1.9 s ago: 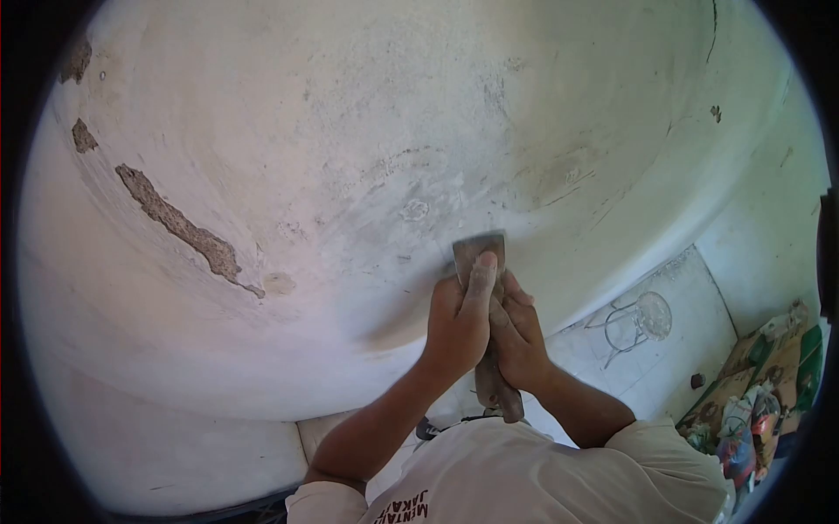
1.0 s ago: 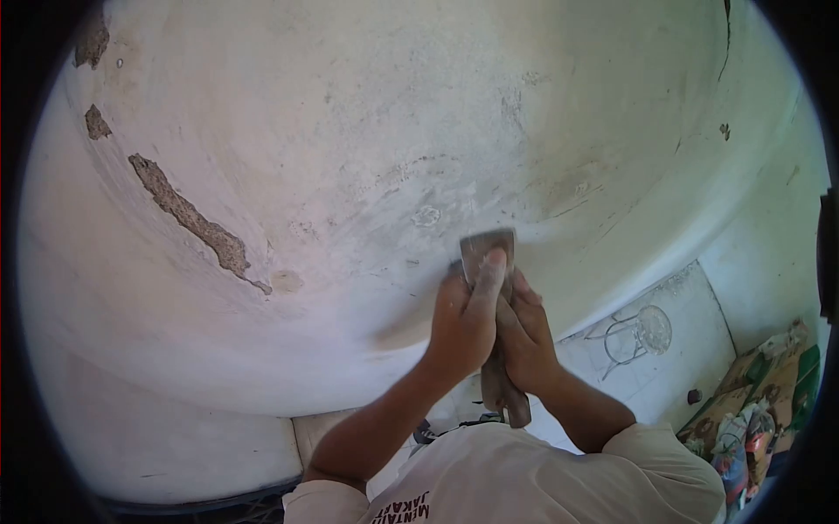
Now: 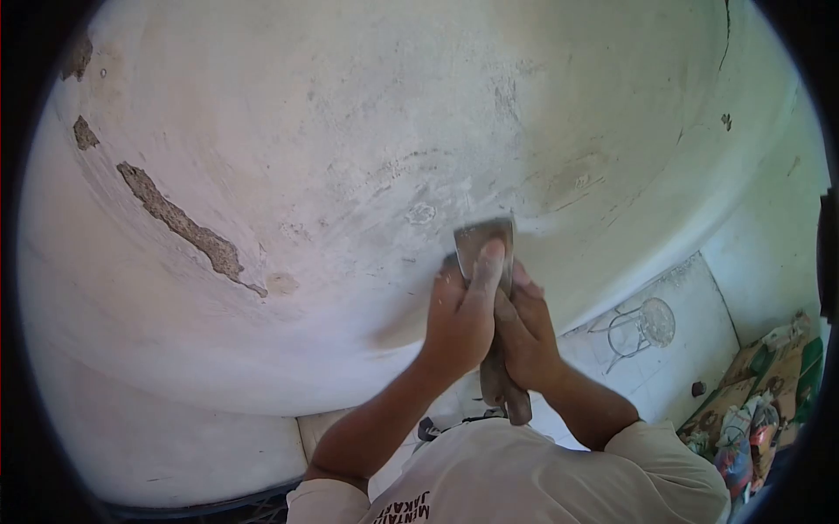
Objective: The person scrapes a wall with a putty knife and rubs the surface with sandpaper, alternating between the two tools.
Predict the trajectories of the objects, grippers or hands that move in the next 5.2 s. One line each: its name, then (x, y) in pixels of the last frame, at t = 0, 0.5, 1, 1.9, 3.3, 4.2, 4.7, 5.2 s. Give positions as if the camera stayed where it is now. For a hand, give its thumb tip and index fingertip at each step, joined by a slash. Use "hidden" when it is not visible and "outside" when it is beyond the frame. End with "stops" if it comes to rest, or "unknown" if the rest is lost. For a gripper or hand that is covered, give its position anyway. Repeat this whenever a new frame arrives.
metal putty knife: (496, 304) (507, 344) (526, 320) (511, 322) (513, 329) (508, 321) (509, 333) (504, 334)
left hand: (488, 240)/(517, 276) (510, 301)/(529, 324) (513, 283)/(543, 301) (509, 284)/(528, 303) (508, 296)/(524, 314) (509, 290)/(523, 312) (506, 299)/(522, 320) (504, 299)/(520, 321)
right hand: (495, 286)/(470, 286) (506, 338)/(487, 340) (527, 313)/(512, 317) (510, 316)/(501, 328) (511, 324)/(501, 329) (510, 322)/(498, 320) (510, 326)/(496, 329) (503, 330)/(492, 330)

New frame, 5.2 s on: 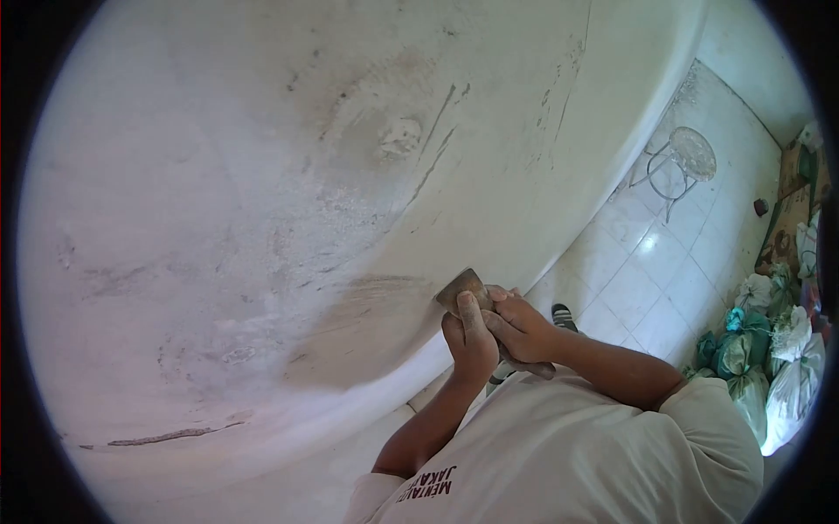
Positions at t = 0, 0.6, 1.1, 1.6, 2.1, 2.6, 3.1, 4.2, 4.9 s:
metal putty knife: (486, 325) (479, 324) (475, 341) (471, 345) (470, 340) (465, 337) (472, 344) (469, 346) (468, 354)
left hand: (460, 291)/(499, 299) (450, 295)/(490, 298) (439, 297)/(485, 307) (438, 295)/(486, 315) (441, 292)/(488, 311) (429, 290)/(479, 304) (436, 296)/(483, 311) (429, 305)/(473, 312) (412, 304)/(452, 311)
right hand: (484, 318)/(477, 316) (478, 318)/(467, 313) (466, 329)/(461, 331) (468, 332)/(463, 338) (466, 327)/(457, 330) (462, 325)/(453, 323) (466, 329)/(460, 331) (460, 335)/(453, 338) (444, 341)/(442, 340)

